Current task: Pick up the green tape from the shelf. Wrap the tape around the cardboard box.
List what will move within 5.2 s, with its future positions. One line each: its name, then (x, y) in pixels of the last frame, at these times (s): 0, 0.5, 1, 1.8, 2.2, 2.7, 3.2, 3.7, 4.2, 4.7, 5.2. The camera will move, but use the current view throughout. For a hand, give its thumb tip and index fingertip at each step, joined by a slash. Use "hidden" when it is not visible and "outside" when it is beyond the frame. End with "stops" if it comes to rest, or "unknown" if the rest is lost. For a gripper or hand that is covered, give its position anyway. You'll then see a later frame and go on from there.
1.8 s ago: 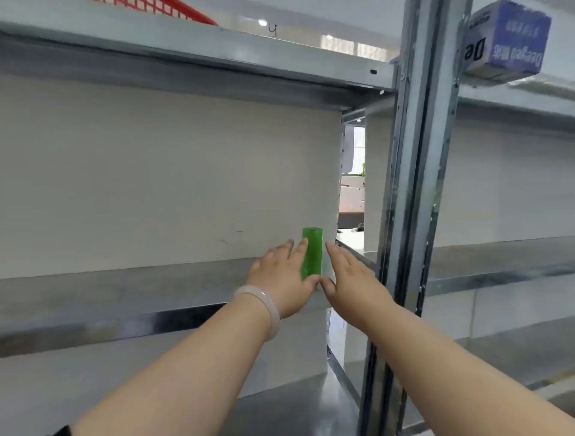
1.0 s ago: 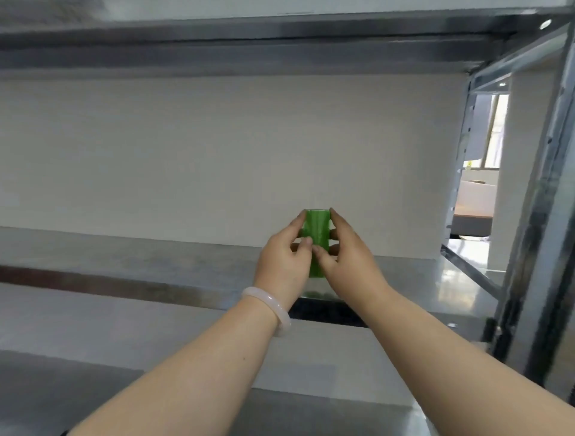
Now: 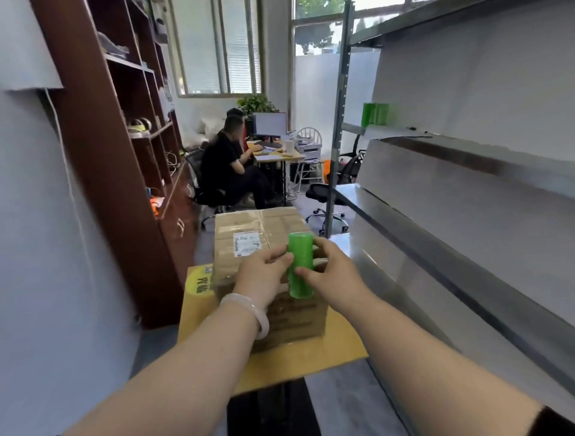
green roll of tape: (301, 264) (204, 250) (189, 231) (195, 248) (197, 255) (197, 256) (198, 259) (198, 261) (202, 259) (201, 249) (200, 253)
left hand: (289, 255)/(291, 244) (189, 241)/(192, 238) (176, 222)/(180, 222) (192, 233)/(194, 236) (197, 249)/(199, 248) (206, 244)/(204, 246) (210, 237)/(207, 240) (206, 242)/(211, 239) (214, 240)/(212, 241) (221, 229)/(219, 229) (222, 227)/(222, 231)
right hand: (294, 268)/(302, 238) (199, 253)/(204, 229) (180, 232)/(189, 221) (186, 245)/(201, 239) (187, 253)/(201, 243) (192, 248)/(201, 247) (193, 246)/(211, 256) (195, 250)/(209, 253) (198, 250)/(210, 249) (191, 234)/(205, 240) (192, 242)/(204, 239)

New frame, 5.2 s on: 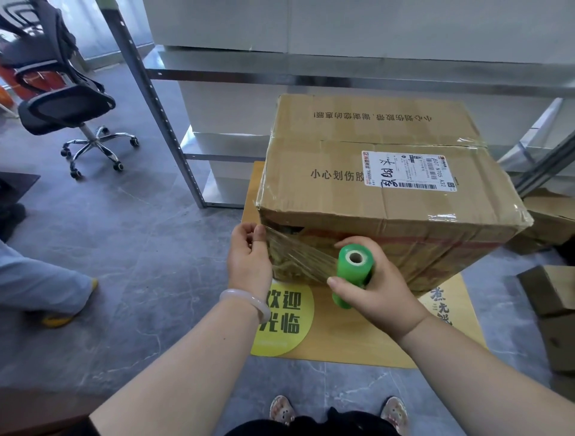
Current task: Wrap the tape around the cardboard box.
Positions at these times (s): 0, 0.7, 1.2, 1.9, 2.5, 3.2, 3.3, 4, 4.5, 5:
green roll of tape: (352, 272) (366, 262) (367, 261) (368, 260) (368, 260) (369, 260) (368, 265) (418, 273) (430, 273) (477, 266)
left hand: (256, 223)/(264, 227) (254, 220)/(263, 230) (269, 211)/(257, 238) (314, 238)/(270, 228) (294, 235)/(262, 214) (361, 303)/(355, 263) (366, 309)/(353, 266) (444, 281)/(352, 269) (444, 268)/(376, 267) (496, 263)/(390, 262)
right hand: (327, 282)/(336, 252) (341, 270)/(363, 248) (341, 270)/(364, 248) (341, 269)/(366, 249) (341, 271)/(366, 250) (344, 270)/(362, 251) (348, 275)/(358, 245) (406, 290)/(422, 268) (440, 298)/(436, 261) (480, 288)/(483, 258)

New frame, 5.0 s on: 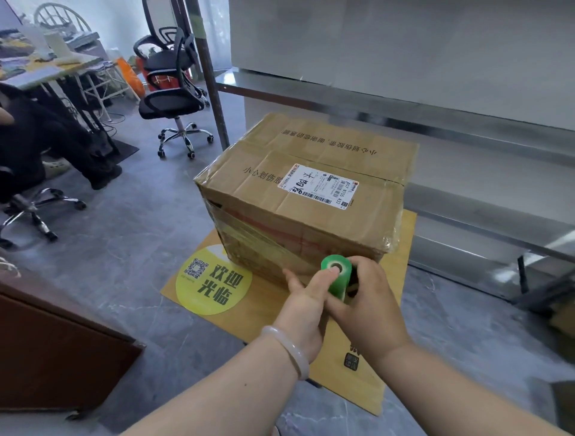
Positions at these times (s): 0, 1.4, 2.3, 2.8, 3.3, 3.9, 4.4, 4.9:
green roll of tape: (336, 275) (421, 255) (422, 212) (419, 208) (418, 191) (416, 170) (403, 154) (390, 154)
left hand: (341, 272)/(290, 259) (428, 254)/(406, 259) (432, 200)/(401, 223) (432, 197)/(378, 227) (434, 169)/(376, 224) (419, 159)/(385, 215) (417, 138)/(386, 199) (393, 145)/(383, 202)
right hand: (316, 286)/(337, 267) (413, 275)/(413, 242) (427, 228)/(421, 210) (430, 222)/(426, 205) (443, 196)/(421, 184) (442, 174)/(422, 170) (416, 168)/(407, 157) (415, 152)/(394, 154)

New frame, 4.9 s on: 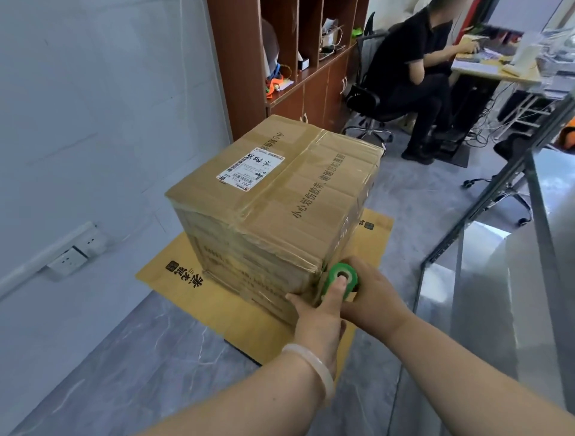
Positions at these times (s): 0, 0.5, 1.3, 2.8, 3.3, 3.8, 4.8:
green roll of tape: (341, 280) (344, 266) (347, 253) (368, 239) (379, 225) (384, 201) (384, 202)
left hand: (346, 274)/(291, 293) (358, 262)/(317, 297) (350, 244)/(339, 264) (357, 216)/(346, 240) (381, 219)/(370, 230) (388, 193)/(375, 208) (386, 184)/(359, 217)
right hand: (328, 298)/(337, 281) (332, 285)/(337, 268) (346, 276)/(341, 254) (383, 249)/(354, 231) (388, 237)/(359, 217) (396, 211)/(367, 198) (402, 196)/(375, 193)

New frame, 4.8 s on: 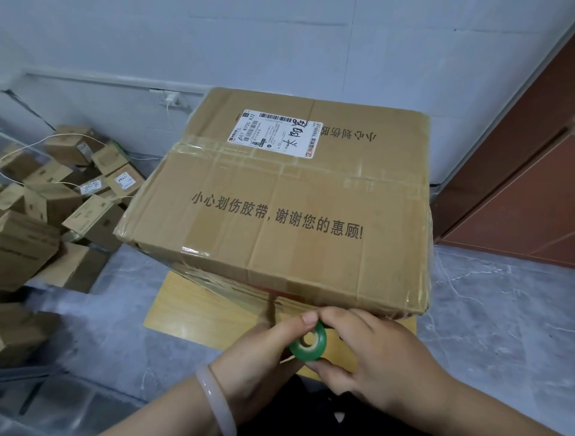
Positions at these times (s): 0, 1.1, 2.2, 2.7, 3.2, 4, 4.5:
green roll of tape: (307, 340) (404, 354) (433, 332) (432, 332) (437, 323) (441, 320) (445, 285)
left hand: (323, 330)/(314, 314) (401, 359)/(393, 337) (453, 337)/(418, 322) (455, 358)/(411, 345) (449, 328)/(443, 309) (488, 325)/(429, 305) (496, 298)/(402, 288)
right hand: (308, 368)/(309, 315) (377, 374)/(383, 336) (427, 369)/(415, 311) (428, 343)/(407, 287) (442, 344)/(413, 300) (457, 345)/(425, 299) (460, 320)/(435, 272)

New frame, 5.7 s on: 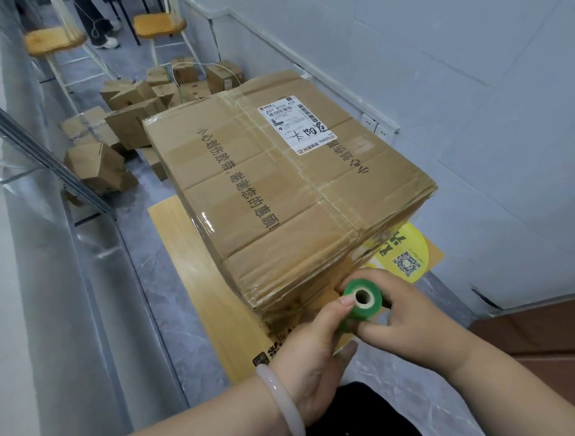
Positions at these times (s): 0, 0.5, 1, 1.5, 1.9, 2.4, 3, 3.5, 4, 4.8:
green roll of tape: (360, 301) (379, 265) (398, 245) (402, 235) (413, 233) (439, 226) (447, 209) (442, 190) (434, 177) (420, 173)
left hand: (358, 307)/(365, 300) (390, 265)/(387, 265) (417, 245)/(401, 242) (426, 236)/(398, 240) (429, 232)/(411, 234) (441, 224)/(420, 227) (457, 186)/(428, 202) (482, 173)/(429, 192) (453, 161)/(429, 187) (418, 164)/(402, 180)
right hand: (352, 321)/(340, 291) (378, 294)/(371, 266) (395, 269)/(398, 242) (410, 260)/(404, 229) (422, 253)/(415, 224) (431, 244)/(434, 223) (457, 230)/(441, 211) (441, 213)/(445, 188) (426, 199)/(426, 174) (437, 187)/(414, 178)

